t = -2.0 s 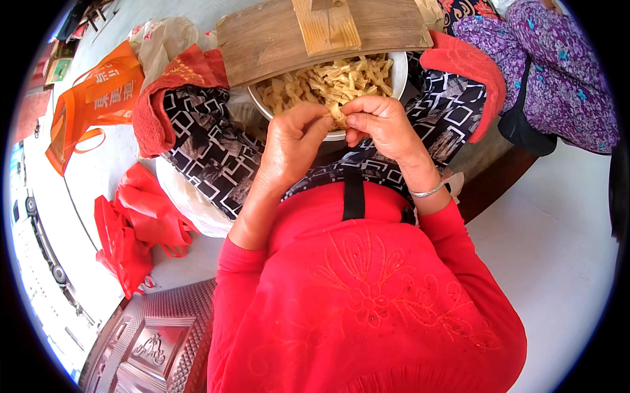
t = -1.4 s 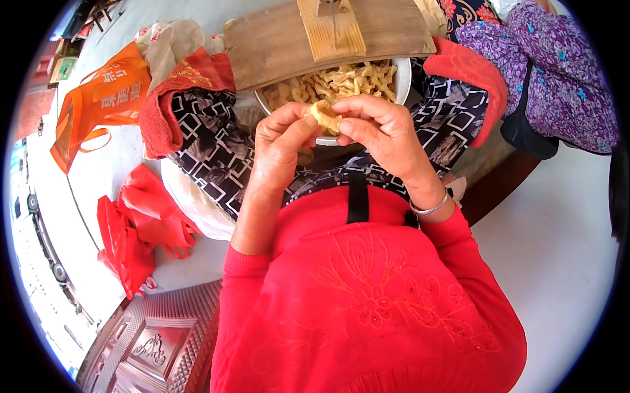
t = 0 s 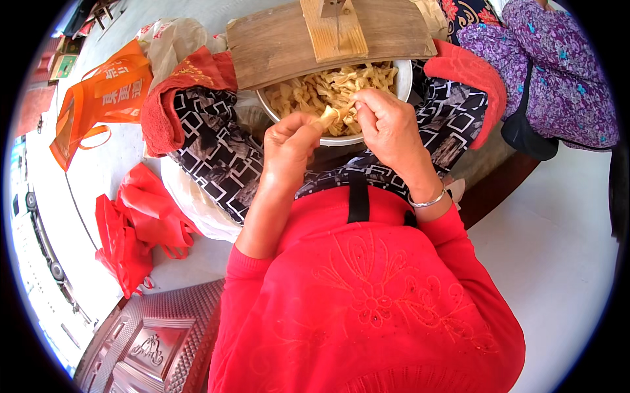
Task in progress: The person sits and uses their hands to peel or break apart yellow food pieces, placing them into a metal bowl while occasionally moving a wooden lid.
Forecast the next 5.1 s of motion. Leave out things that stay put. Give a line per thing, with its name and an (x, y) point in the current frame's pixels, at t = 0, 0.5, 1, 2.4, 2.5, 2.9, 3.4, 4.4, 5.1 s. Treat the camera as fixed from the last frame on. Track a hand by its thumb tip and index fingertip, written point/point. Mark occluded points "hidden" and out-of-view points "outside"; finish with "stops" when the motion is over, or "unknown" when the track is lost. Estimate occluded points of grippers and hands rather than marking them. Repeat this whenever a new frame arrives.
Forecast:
short yellow tofu skin piece: (328, 117) (340, 123) (337, 118) hidden hidden hidden hidden hidden hidden
left hand: (316, 123)/(320, 128) (326, 128)/(330, 136) (319, 120)/(323, 126) (319, 103)/(316, 87) (295, 98)/(293, 87) (293, 124)/(291, 122) (322, 113)/(320, 105) (279, 147)/(276, 143) (316, 146)/(312, 119)
right hand: (360, 104)/(357, 97) (341, 129)/(330, 107) (352, 121)/(352, 124) (382, 89)/(381, 77) (380, 89)/(378, 73) (367, 98)/(366, 76) (372, 88)/(368, 76) (343, 122)/(343, 82) (323, 112)/(320, 84)

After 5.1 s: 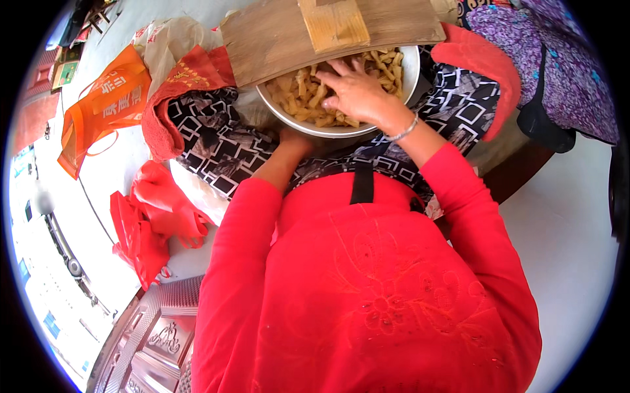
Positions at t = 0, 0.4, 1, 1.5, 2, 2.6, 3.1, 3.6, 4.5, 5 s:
long yellow tofu skin strip: hidden (330, 166) (271, 167) (327, 167) (371, 112) (282, 131) (324, 99) (373, 66) (356, 95) (348, 87)
left hand: (322, 135)/(317, 108) (326, 176)/(328, 170) (417, 299)/(379, 277) (296, 191)/(290, 189) (369, 127)/(367, 140) (353, 101)/(356, 101) (364, 105)/(362, 117) (364, 83)/(373, 81) (368, 104)/(366, 81) (339, 82)/(339, 83)
right hand: (327, 102)/(322, 74) (342, 184)/(330, 146) (326, 210)/(303, 198) (408, 144)/(410, 141) (399, 101)/(404, 89) (349, 105)/(357, 86) (363, 80)/(375, 92) (362, 58)/(349, 51) (352, 93)/(344, 92) (347, 92)/(350, 88)

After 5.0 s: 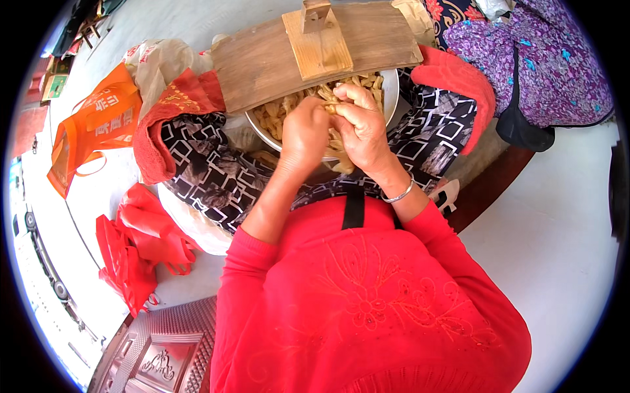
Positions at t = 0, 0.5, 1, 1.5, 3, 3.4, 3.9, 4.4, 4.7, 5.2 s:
long yellow tofu skin strip: (334, 110) (319, 127) (332, 99) (319, 50) (347, 111) (348, 110) (324, 117) (340, 107) (320, 66) (266, 150)
left hand: (325, 106)/(325, 107) (306, 129)/(303, 123) (315, 102)/(316, 104) (302, 51)/(301, 51) (337, 123)/(339, 110) (345, 117)/(342, 103) (307, 129)/(303, 123) (325, 111)/(324, 110) (300, 65)/(305, 64) (285, 60)/(285, 62)
right hand: (333, 115)/(335, 111) (350, 97)/(349, 73) (350, 90)/(346, 90) (341, 47)/(340, 47) (345, 111)/(344, 112) (343, 118)/(339, 115) (364, 101)/(373, 67) (355, 103)/(352, 105) (344, 56)/(340, 60) (347, 60)/(346, 57)

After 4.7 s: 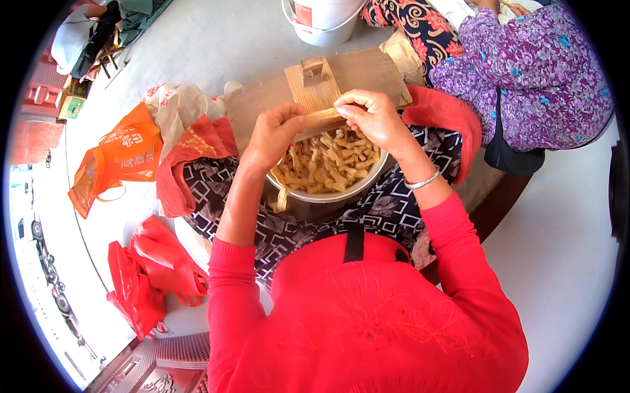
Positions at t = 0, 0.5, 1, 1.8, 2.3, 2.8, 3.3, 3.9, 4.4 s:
long yellow tofu skin strip: (320, 117) (276, 192) (330, 172) (344, 156) (344, 156) (341, 158) (330, 162) (343, 153) (317, 104)
left hand: (303, 117)/(307, 115) (291, 110)/(290, 112) (322, 145)/(323, 155) (334, 164)/(330, 160) (333, 164)/(333, 159) (340, 163)/(344, 144) (317, 168)/(315, 164) (331, 158)/(329, 159) (300, 106)/(303, 108)
right hand: (340, 107)/(337, 111) (343, 110)/(343, 108) (343, 173)/(350, 178) (340, 160)/(343, 160) (343, 157)/(345, 157) (341, 160)/(337, 160) (351, 143)/(348, 126) (347, 159)/(336, 142) (338, 97)/(337, 103)

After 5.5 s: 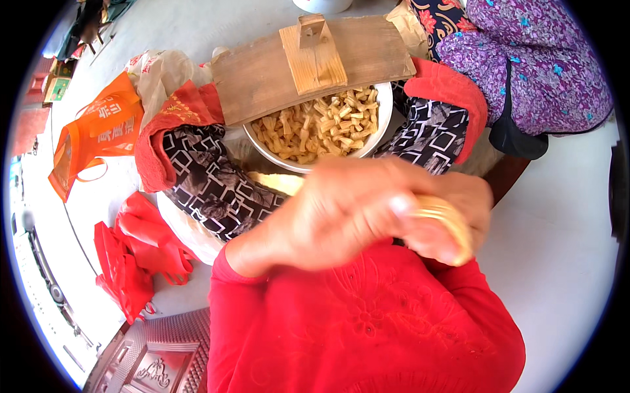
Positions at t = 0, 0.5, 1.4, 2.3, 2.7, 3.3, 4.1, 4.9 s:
long yellow tofu skin strip: (441, 218) (339, 142) (343, 126) (336, 114) (319, 66) (328, 130) (349, 115) (337, 135)
left hand: (407, 189)/(420, 184) (336, 160)/(340, 161) (331, 123)/(333, 128) (320, 121)/(321, 119) (295, 66)/(299, 72) (330, 107)/(333, 114) (360, 133)/(360, 125) (340, 145)/(341, 120)
right hand: (383, 195)/(362, 181) (341, 143)/(345, 142) (340, 134)/(338, 130) (352, 109)/(349, 106) (340, 64)/(338, 63) (319, 100)/(331, 103) (349, 115)/(345, 98) (336, 138)/(331, 137)

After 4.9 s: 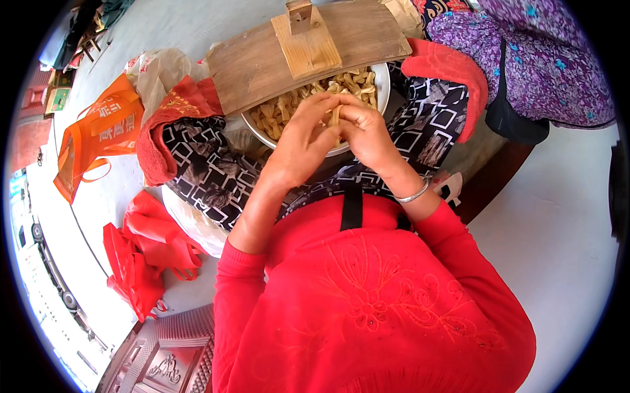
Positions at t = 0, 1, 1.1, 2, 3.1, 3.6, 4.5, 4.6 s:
long yellow tofu skin strip: (334, 118) (329, 93) (325, 79) (321, 109) (346, 100) (343, 116) (331, 104) (335, 99)
left hand: (336, 127)/(337, 103) (312, 97)/(311, 100) (303, 84)/(305, 88) (316, 90)/(319, 91) (341, 114)/(341, 121) (346, 125)/(349, 99) (322, 106)/(319, 106) (320, 101)/(321, 108)
right hand: (333, 122)/(328, 121) (347, 85)/(339, 83) (345, 69)/(337, 67) (317, 81)/(325, 80) (348, 98)/(354, 96) (341, 115)/(333, 117) (340, 99)/(333, 98) (346, 92)/(340, 92)

